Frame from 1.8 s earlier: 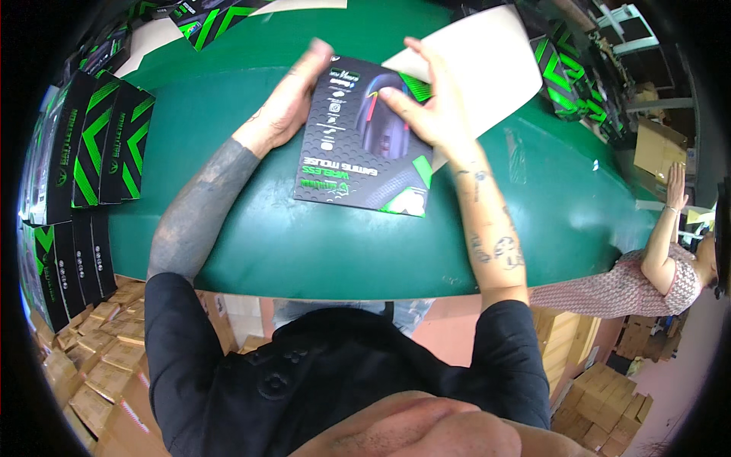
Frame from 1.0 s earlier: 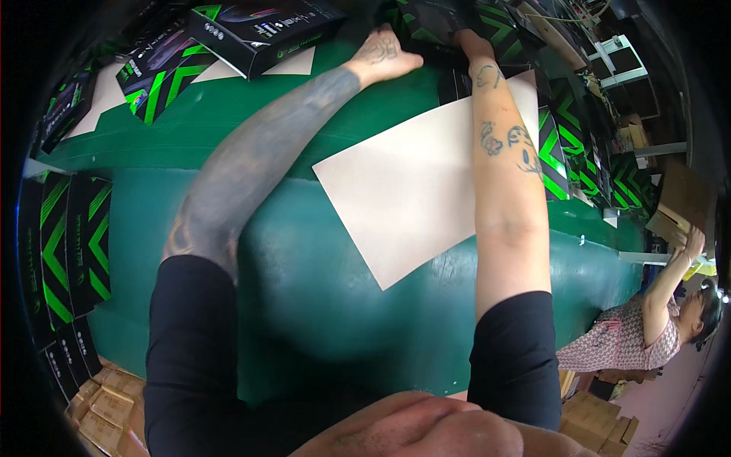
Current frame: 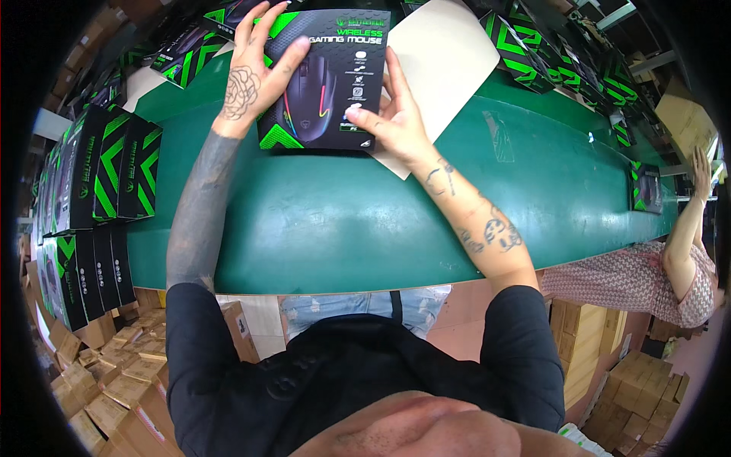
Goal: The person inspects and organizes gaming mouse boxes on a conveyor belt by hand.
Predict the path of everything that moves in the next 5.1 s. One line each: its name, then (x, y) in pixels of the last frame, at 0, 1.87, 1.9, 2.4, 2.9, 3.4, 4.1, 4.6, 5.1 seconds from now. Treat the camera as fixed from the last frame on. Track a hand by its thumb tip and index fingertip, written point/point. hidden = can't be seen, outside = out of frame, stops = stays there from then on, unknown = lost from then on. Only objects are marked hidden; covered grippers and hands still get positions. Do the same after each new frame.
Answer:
black and green gaming mouse box: (323, 80) (287, 98) (289, 90) (199, 54) (219, 46) (214, 43) (201, 37) stops
pale cardboard sheet: (440, 71) (440, 71) (440, 71) (376, 103) (183, 2) (248, 31) (196, 29) (153, 49) (153, 49)
black and green gaming mouse box: hidden hidden hidden (364, 7) (364, 7) (389, 42) (369, 40) (371, 30) (353, 76)
left hand: (296, 37)/(285, 5) (171, 40)/(222, 49) (170, 49)/(224, 46) (156, 55)/(161, 51) (213, 82)/(178, 84) (235, 71)/(233, 60) (233, 7)/(244, 11) (324, 46)/outside (288, 40)/(294, 23)
right hand: (351, 114)/(392, 49) (386, 83)/(357, 86) (387, 80)/(358, 86) (424, 70)/(439, 71) outside (415, 54)/(437, 51) (404, 58)/(420, 51) (408, 63)/(434, 37) (413, 76)/(410, 62)

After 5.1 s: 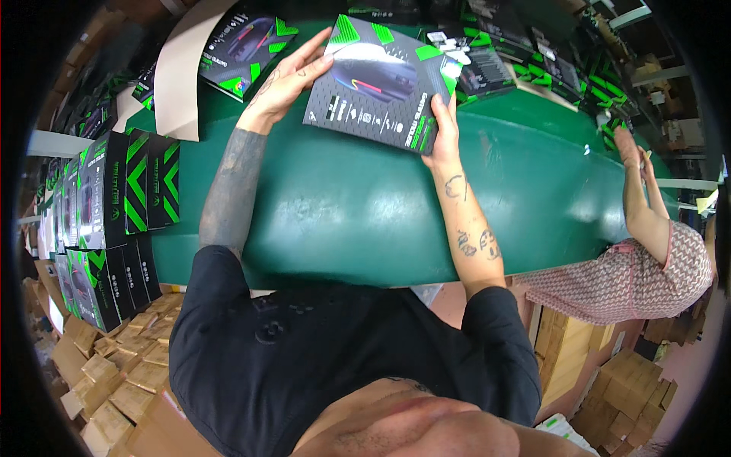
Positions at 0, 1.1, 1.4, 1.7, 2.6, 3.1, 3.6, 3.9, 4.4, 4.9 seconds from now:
black and green gaming mouse box: (383, 86) (380, 124) (383, 119) (366, 108) hidden hidden hidden hidden hidden hidden
black and green gaming mouse box: (480, 69) (480, 69) (480, 69) (480, 69) (427, 61) (389, 106) (405, 117) (399, 119) (201, 65) (201, 65)
black and green gaming mouse box: hidden hidden hidden hidden (367, 2) (367, 2) (367, 2) (367, 2) (367, 2) outside
left hand: (329, 54)/(330, 31) (336, 49)/(358, 61) (314, 22)/(348, 37) (313, 46)/(317, 42) (373, 87)/(381, 32) (368, 54)/(360, 45) (286, 23)/(322, 63) (341, 49)/(344, 53) (289, 57)/(280, 53) outside/(271, 8)
right hand: (440, 94)/(437, 77) (452, 116)/(421, 90) (437, 116)/(424, 89) (451, 107)/(420, 88) (461, 87)/(488, 60) (419, 101)/(431, 74) (448, 109)/(440, 82) (461, 107)/(434, 78) (378, 55)/(388, 46) (349, 2)/(359, 6)

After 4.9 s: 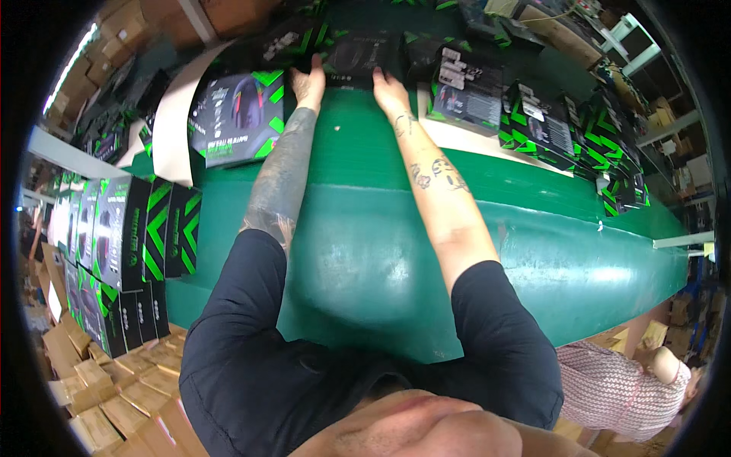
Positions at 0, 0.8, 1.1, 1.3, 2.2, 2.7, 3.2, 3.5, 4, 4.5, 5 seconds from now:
black and green gaming mouse box: (358, 59) (383, 199) (396, 219) (388, 211) (271, 119) stops
black and green gaming mouse box: (468, 91) (468, 91) (464, 91) (461, 91) (442, 92) (408, 201) (419, 224) (375, 144) (259, 96) stops
black and green gaming mouse box: hidden hidden hidden hidden hidden hidden hidden hidden (405, 63) (399, 69) (418, 188)
left hand: (325, 60)/(296, 66) (373, 126)/(375, 118) (280, 257)/(278, 234) (313, 220)/(306, 194) (399, 123)/(391, 80) (400, 141)/(396, 114) (392, 123)/(395, 113) (322, 93)/(319, 83) (329, 67)/(314, 47) (399, 129)/(392, 88) (424, 144)/(422, 116)
right hand: (369, 68)/(380, 71) (441, 202)/(444, 165) (452, 217)/(459, 176) unknown

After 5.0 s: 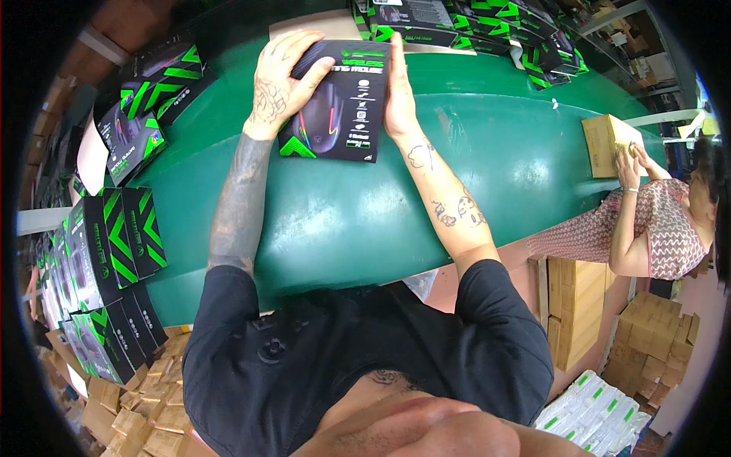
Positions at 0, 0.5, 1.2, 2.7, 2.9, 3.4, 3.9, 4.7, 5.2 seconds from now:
black and green gaming mouse box: (337, 101) (352, 110) (253, 44) hidden hidden hidden hidden hidden hidden
black and green gaming mouse box: (411, 17) (406, 17) (401, 16) (267, 63) (224, 42) (224, 42) hidden hidden hidden
black and green gaming mouse box: hidden hidden hidden (368, 24) (369, 22) (349, 59) (346, 113) (196, 49) (224, 71)
black and green gaming mouse box: hidden hidden hidden hidden hidden hidden hidden (465, 4) (440, 17)
left hand: (327, 57)/(318, 33) (233, 127)/(248, 97) (381, 60)/(362, 22) (204, 41)/(200, 42) (244, 37)/(236, 28) (327, 26)/outside (276, 84)/(290, 64) (152, 71)/(128, 89) (362, 7)/(379, 27)
right hand: (403, 60)/(399, 36) (413, 93)/(376, 81) (422, 47)/(441, 35) (378, 42)/(381, 27) (395, 29)/(423, 31) (394, 42)/(422, 5) (397, 75)/(398, 53) (445, 16)/(485, 18) (460, 49)/(487, 40)

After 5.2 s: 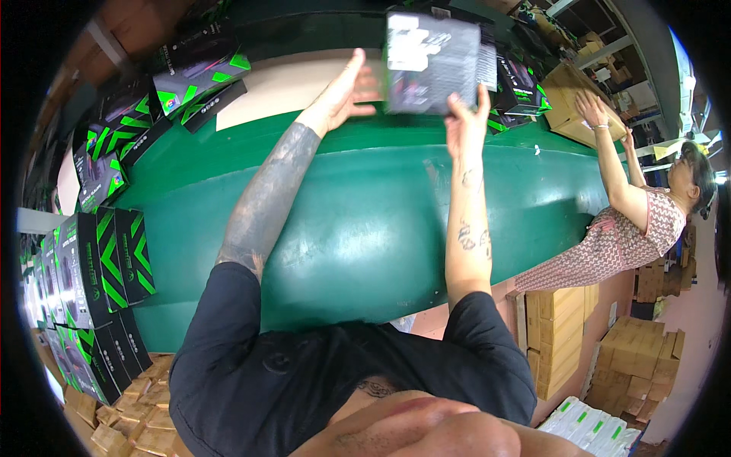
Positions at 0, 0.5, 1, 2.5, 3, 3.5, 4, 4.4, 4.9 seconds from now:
black and green gaming mouse box: (432, 63) (373, 173) (337, 142) (116, 244) (48, 286) (38, 275) hidden hidden hidden
left hand: (357, 52)/(371, 71) (340, 126)/(339, 97) (341, 103)/(325, 75) (85, 258)/(68, 233) (69, 290)/(41, 289) (50, 282)/(38, 290) unknown
right hand: (448, 97)/(475, 86) (399, 117)/(380, 107) (375, 143)/(395, 114) (343, 179)/(336, 158) (341, 178)/(337, 162) unknown

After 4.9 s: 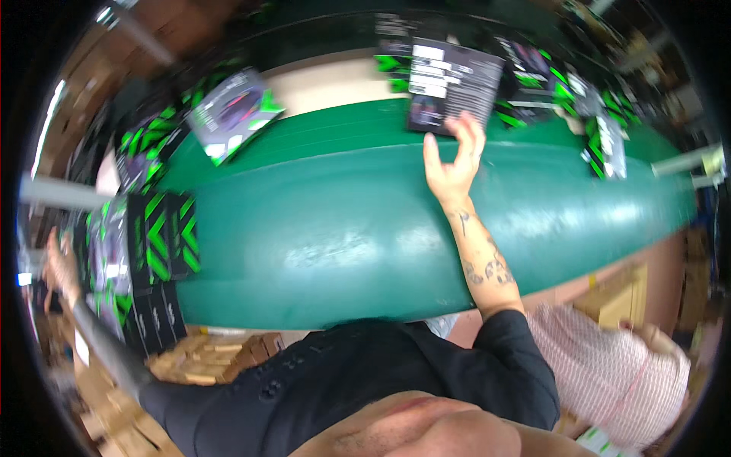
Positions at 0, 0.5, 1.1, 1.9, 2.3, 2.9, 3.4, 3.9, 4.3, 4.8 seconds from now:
black and green gaming mouse box: (452, 87) (430, 104) (367, 150) (353, 169) (279, 99) (263, 77) (263, 77) hidden hidden hidden
black and green gaming mouse box: (395, 40) (395, 40) (395, 40) (395, 40) (395, 40) (379, 53) (348, 125) (354, 159) (365, 164) (279, 83)
left hand: (65, 238)/(56, 228) (401, 377)/(419, 362) (378, 136)/(360, 91) (321, 91)/(339, 93) (272, 97)/(236, 85) (303, 84)/(301, 76) (341, 115)/(313, 63) (300, 110)/(315, 90) (337, 113)/(338, 97) (339, 98)/(319, 82)
right hand: (430, 137)/(453, 117) (453, 136)/(470, 113) (417, 152)/(444, 123) (425, 154)/(422, 129) (390, 142)/(407, 121) (418, 62)/(426, 67) (413, 137)/(452, 95) (418, 145)/(421, 117) (424, 144)/(411, 125) (398, 109)/(427, 90)

